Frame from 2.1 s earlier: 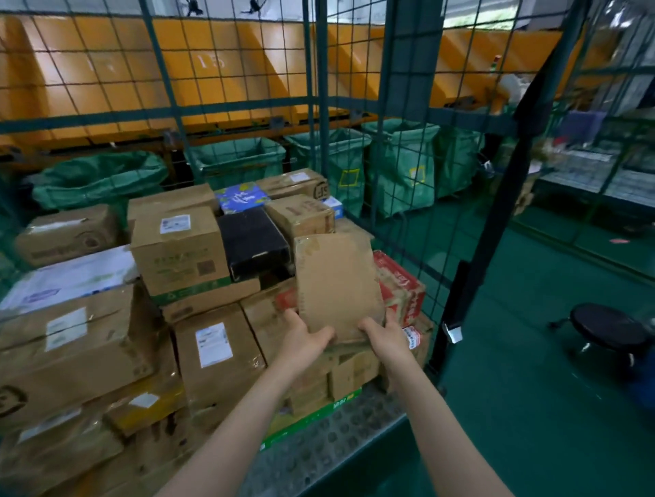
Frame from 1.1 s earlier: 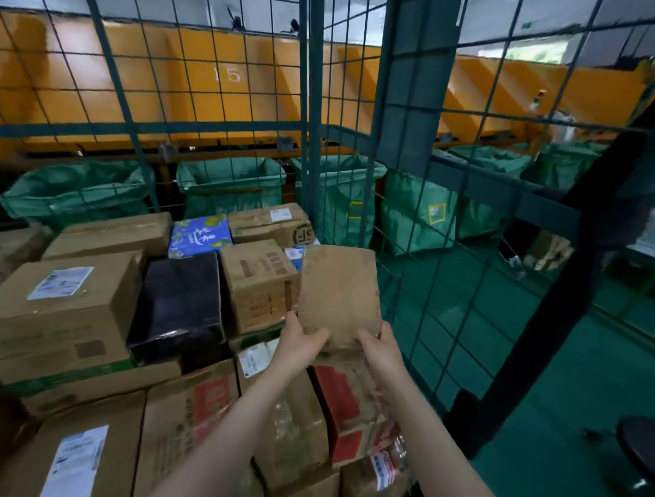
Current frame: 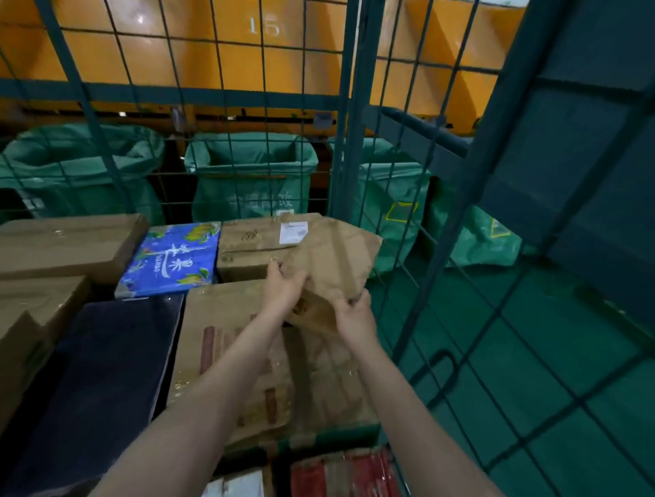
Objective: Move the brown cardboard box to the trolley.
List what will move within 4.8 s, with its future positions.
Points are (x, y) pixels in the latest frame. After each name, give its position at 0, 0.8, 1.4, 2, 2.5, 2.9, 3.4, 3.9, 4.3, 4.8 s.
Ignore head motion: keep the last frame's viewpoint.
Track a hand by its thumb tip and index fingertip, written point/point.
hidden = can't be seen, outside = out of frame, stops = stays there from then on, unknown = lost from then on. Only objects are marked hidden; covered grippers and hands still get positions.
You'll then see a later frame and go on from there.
small brown cardboard box: (330, 268) (329, 264) (324, 269) (322, 275) stops
left hand: (307, 269)/(289, 262) (287, 226)/(283, 226) (293, 258)/(280, 250) (290, 318)/(264, 286) (282, 323)/(261, 287) (258, 320)/(243, 294) (207, 345)/(208, 320) (150, 395)/(163, 388) outside/(142, 491) outside
right hand: (331, 291)/(350, 285) (299, 250)/(339, 267) (302, 277)/(338, 288) (306, 290)/(332, 299) (283, 309)/(308, 300) (280, 341)/(277, 339) (275, 360)/(266, 367) (233, 393)/(222, 375) (236, 457)/(211, 453) outside

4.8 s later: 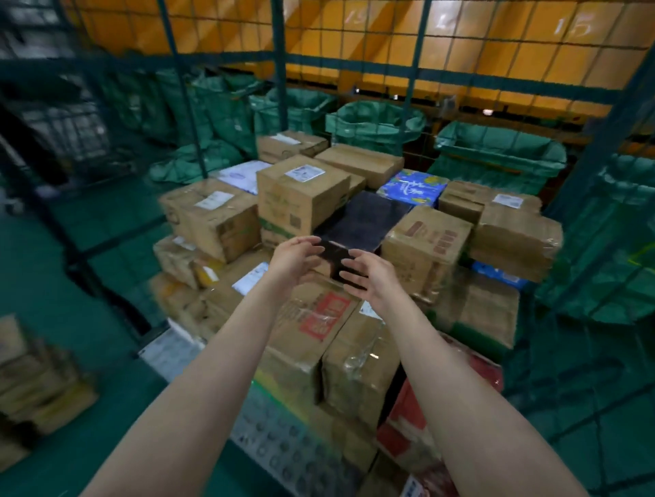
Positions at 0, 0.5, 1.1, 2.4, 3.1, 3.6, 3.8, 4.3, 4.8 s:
left hand: (314, 248)/(322, 242) (181, 301)/(196, 293) outside outside outside outside outside outside outside
right hand: (355, 261)/(345, 254) (229, 296)/(219, 292) outside outside outside outside outside outside outside

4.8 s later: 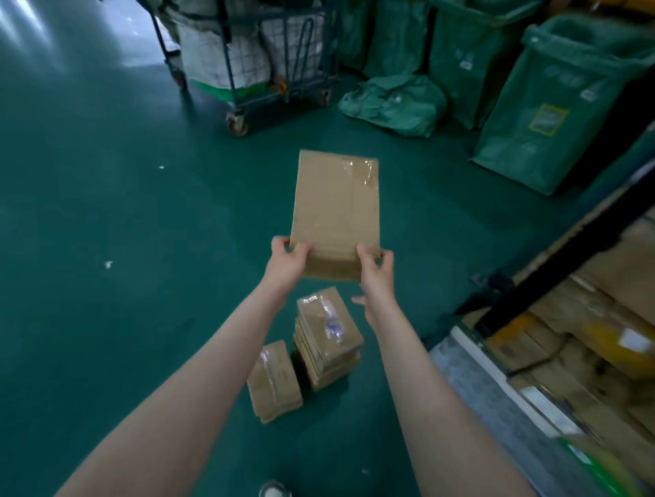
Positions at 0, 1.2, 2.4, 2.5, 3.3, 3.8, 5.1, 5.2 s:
plain brown cardboard box: (337, 212) outside outside outside outside outside outside outside
left hand: (307, 238)/(295, 241) outside outside outside outside outside outside outside
right hand: (358, 245)/(367, 251) outside outside outside outside outside outside outside

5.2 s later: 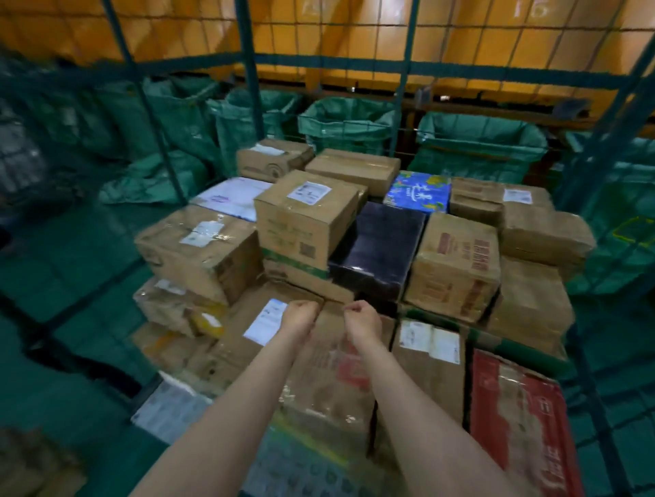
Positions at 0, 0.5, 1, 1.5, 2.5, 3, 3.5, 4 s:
left hand: (317, 310)/(320, 307) (135, 377)/(137, 381) outside outside outside outside outside outside
right hand: (348, 312)/(341, 308) (192, 370)/(180, 374) (26, 428)/(6, 442) outside outside outside outside outside

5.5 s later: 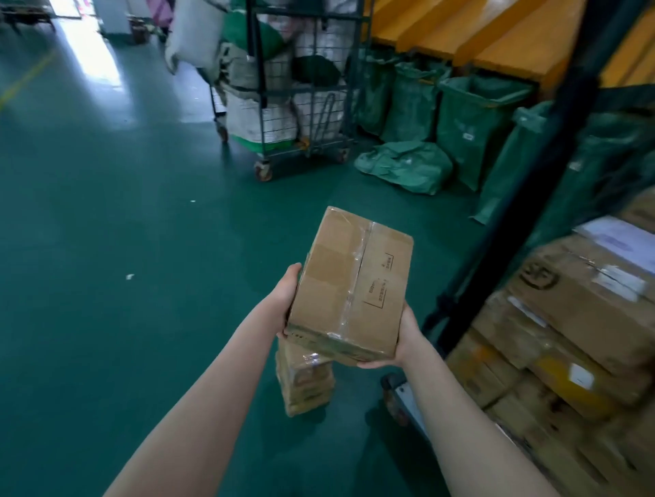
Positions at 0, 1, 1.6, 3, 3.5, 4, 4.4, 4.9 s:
brown box with clear tape seam: (352, 282) outside outside outside outside outside outside outside
brown box with peeling white label: (333, 355) outside outside outside stops
left hand: (304, 265)/(317, 296) outside outside outside outside outside outside outside
right hand: (387, 290)/(365, 314) outside outside outside outside outside outside outside

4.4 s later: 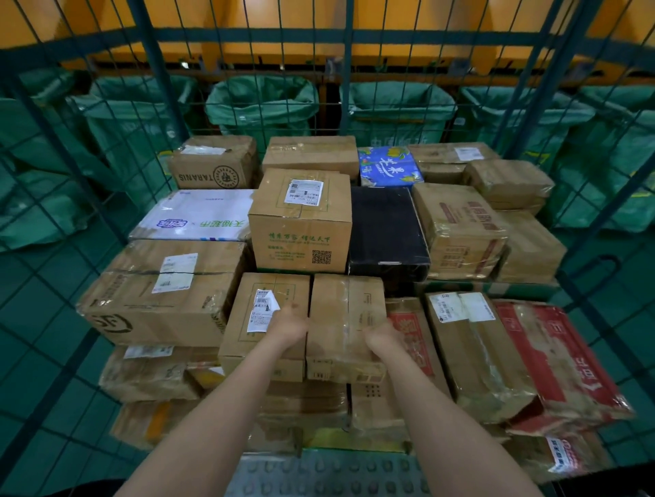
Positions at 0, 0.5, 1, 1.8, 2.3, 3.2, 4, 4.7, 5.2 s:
left hand: (298, 321)/(301, 310) (242, 343)/(236, 333) (188, 408)/(190, 392) outside outside outside outside outside outside
right hand: (363, 326)/(377, 323) (305, 354)/(318, 339) (249, 419)/(262, 391) outside outside outside outside outside outside

